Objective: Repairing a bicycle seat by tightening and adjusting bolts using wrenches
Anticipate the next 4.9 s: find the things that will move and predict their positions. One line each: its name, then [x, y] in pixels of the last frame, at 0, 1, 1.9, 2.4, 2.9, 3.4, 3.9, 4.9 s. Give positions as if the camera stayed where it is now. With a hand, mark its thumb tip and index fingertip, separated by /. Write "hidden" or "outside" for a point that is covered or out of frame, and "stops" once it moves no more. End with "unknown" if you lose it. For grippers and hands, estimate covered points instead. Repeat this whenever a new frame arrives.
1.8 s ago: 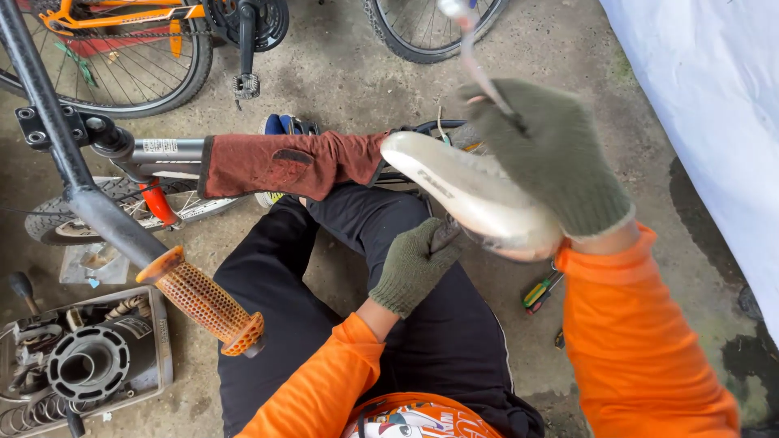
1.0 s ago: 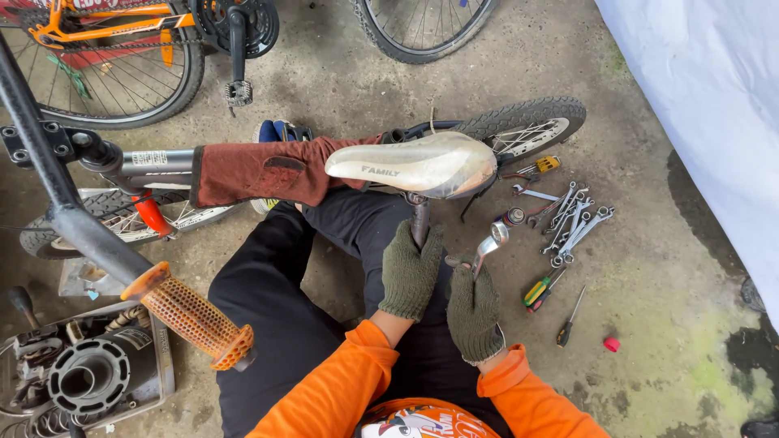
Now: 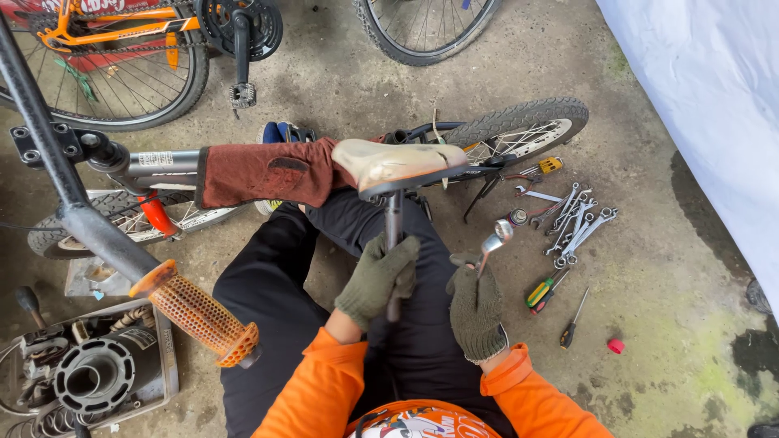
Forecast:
white bicycle saddle with seat post: [397, 176] [403, 185] [420, 207] [420, 214] [422, 223] [404, 243] [414, 265] [421, 262]
silver offset ring wrench: [483, 262] [492, 262] [457, 240] [502, 251] [491, 205] [481, 245] [521, 256] [496, 274]
left hand: [411, 241]/[409, 265] [399, 261]/[424, 275] [425, 286]/[431, 299] [423, 291]/[418, 260] [378, 232]/[417, 227] [378, 216]/[391, 202] [416, 253]/[413, 241] [425, 269]/[420, 226]
right hand: [466, 270]/[451, 260] [457, 266]/[467, 245] [437, 242]/[438, 230] [464, 250]/[472, 231] [469, 224]/[474, 228] [469, 267]/[470, 286] [500, 240]/[486, 228] [465, 249]/[454, 246]

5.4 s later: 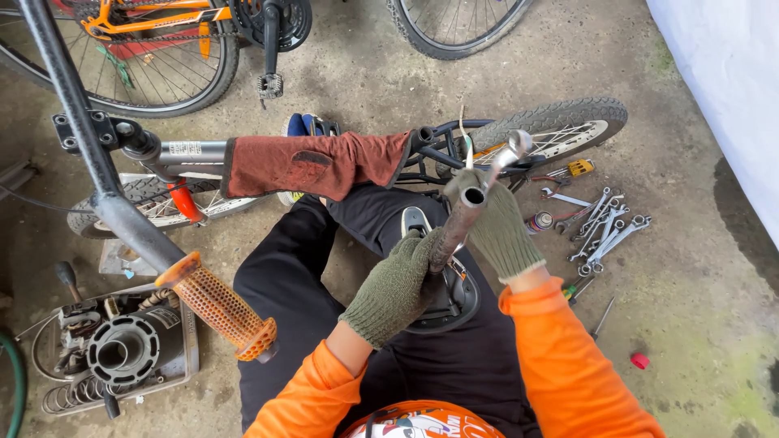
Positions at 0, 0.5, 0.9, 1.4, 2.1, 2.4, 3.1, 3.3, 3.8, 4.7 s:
silver offset ring wrench: [489, 183] [438, 180] [438, 186] [504, 213] [510, 256] [514, 268] [490, 188] [475, 189] [461, 214] [457, 221]
left hand: [442, 266]/[440, 219] [424, 279]/[431, 231] [424, 271]/[412, 221] [417, 287]/[423, 235] [428, 269]/[430, 235] [437, 273]/[435, 237] [425, 284]/[431, 246] [426, 287]/[433, 257] [427, 294]/[440, 253] [421, 287]/[425, 262]
right hand: [463, 194]/[454, 193] [434, 178]/[448, 179] [442, 197]/[443, 198] [466, 219]/[469, 206] [464, 252]/[459, 233] [511, 230]/[488, 216] [492, 128]/[521, 107] [472, 123]/[503, 93] [460, 184]/[465, 176] [452, 190]/[453, 189]

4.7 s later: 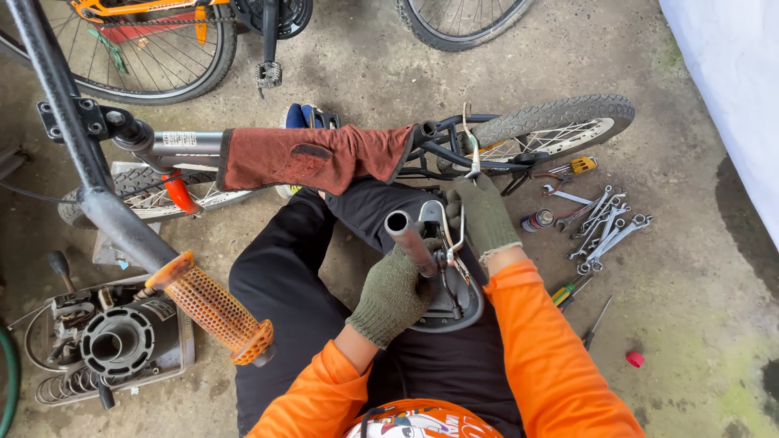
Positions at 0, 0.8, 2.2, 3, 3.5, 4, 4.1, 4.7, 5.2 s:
silver offset ring wrench: [463, 217] [473, 214] [515, 280] [512, 293] [515, 281] [503, 256] [502, 246] [500, 184] [501, 180]
left hand: [426, 283]/[431, 258] [430, 285]/[434, 244] [439, 272]/[437, 246] [440, 271]/[436, 248] [437, 273]/[435, 248] [438, 267]/[435, 235] [440, 266]/[435, 237] [440, 269]/[436, 242] [444, 270]/[443, 240]
right hand: [459, 185]/[460, 183] [471, 170]/[485, 186] [517, 281]/[508, 298] [516, 298]/[497, 306] [524, 277]/[511, 295] [498, 218]/[485, 261] [497, 205]/[484, 244] [468, 174]/[478, 171] [491, 127]/[551, 101]

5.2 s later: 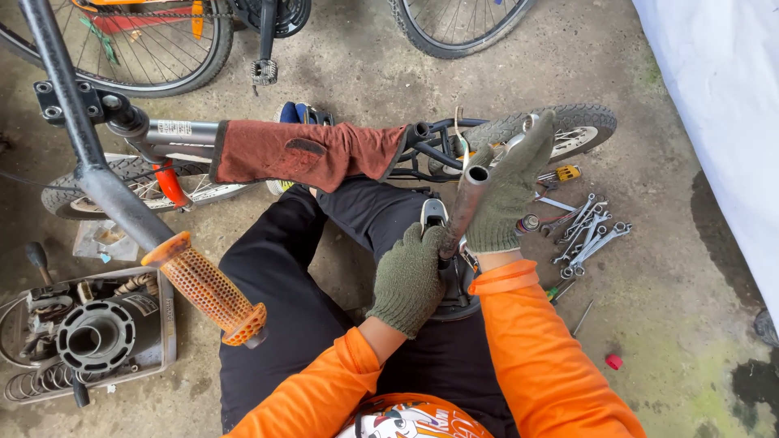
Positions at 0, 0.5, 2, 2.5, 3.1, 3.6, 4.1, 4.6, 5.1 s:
silver offset ring wrench: [497, 183] [474, 193] [468, 200] [472, 193] [540, 250] [522, 284] [504, 273] [510, 264] [497, 217]
right hand: [488, 130]/[546, 107] [453, 149]/[502, 97] [452, 165]/[489, 131] [468, 173]/[472, 152] [518, 230]/[514, 224] [512, 270]/[502, 277] [496, 248]/[477, 262] [525, 244]/[521, 230] [515, 160]/[526, 133]

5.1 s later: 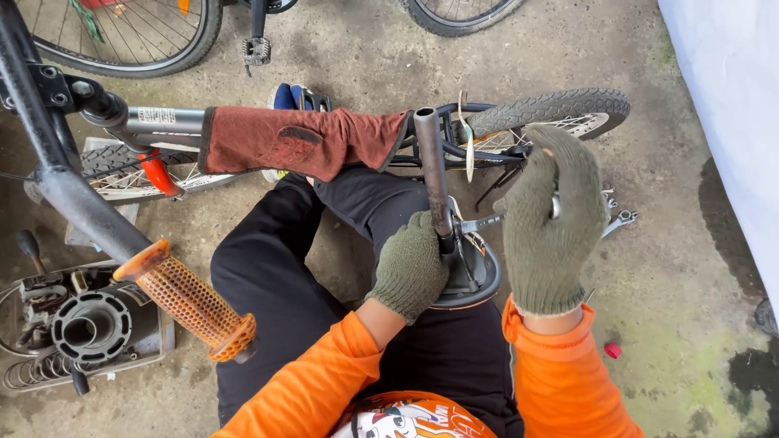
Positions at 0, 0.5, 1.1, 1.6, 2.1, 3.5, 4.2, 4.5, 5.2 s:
white bicycle saddle with seat post: [450, 248] [452, 245] [449, 249] [445, 254] [409, 237] [412, 230] [421, 237] [429, 244] [432, 247]
silver offset ring wrench: [505, 217] [500, 181] [493, 172] [489, 185] [488, 216] [453, 246] [480, 242] [481, 234] [487, 230]
left hand: [446, 252]/[437, 222] [443, 249]/[441, 218] [440, 250]/[442, 226] [438, 261]/[441, 234] [401, 227]/[398, 204] [406, 221]/[401, 193] [420, 229]/[411, 198] [418, 239]/[413, 210] [437, 242]/[432, 212]
right hand: [526, 156]/[540, 126] [527, 96]/[516, 77] [520, 99]/[503, 89] [508, 129]/[504, 123] [516, 196]/[517, 181] [469, 244]/[481, 238] [496, 234]/[506, 225] [480, 218]/[438, 244] [447, 246]/[462, 229]

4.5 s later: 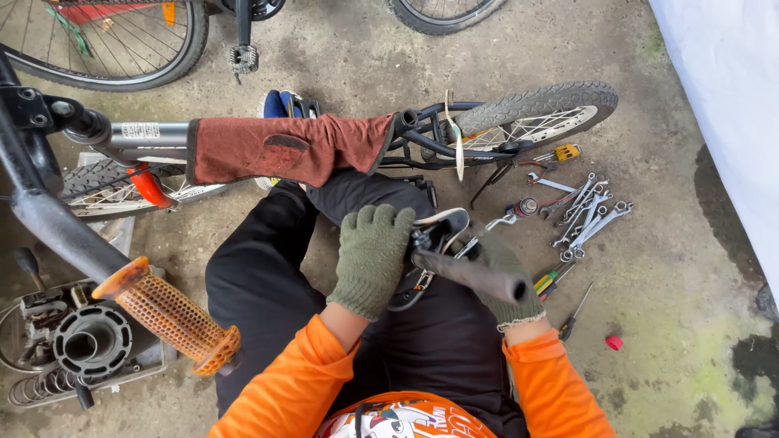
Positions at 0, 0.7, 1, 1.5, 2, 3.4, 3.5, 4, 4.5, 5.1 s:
white bicycle saddle with seat post: [421, 253] [421, 259] [415, 257] [416, 257] [424, 262] [427, 259] [429, 257] [438, 253] [440, 249] [446, 253]
silver offset ring wrench: [475, 240] [478, 238] [494, 245] [548, 285] [498, 323] [500, 321] [501, 322] [491, 325] [500, 291] [527, 241]
left hand: [410, 248]/[403, 219] [427, 253]/[420, 223] [405, 259]/[415, 223] [404, 275]/[399, 248] [411, 280]/[410, 238] [422, 271]/[415, 235] [424, 271]/[418, 238] [434, 256]/[434, 234] [436, 241]/[436, 225] [465, 267]/[447, 222]
right hand: [473, 224]/[432, 251] [438, 255]/[453, 238] [493, 239]/[491, 223] [523, 275]/[522, 260] [473, 301]/[470, 298] [472, 304]/[465, 303] [476, 301]/[468, 299] [437, 329]/[444, 294] [500, 276]/[470, 291] [578, 200]/[532, 247]

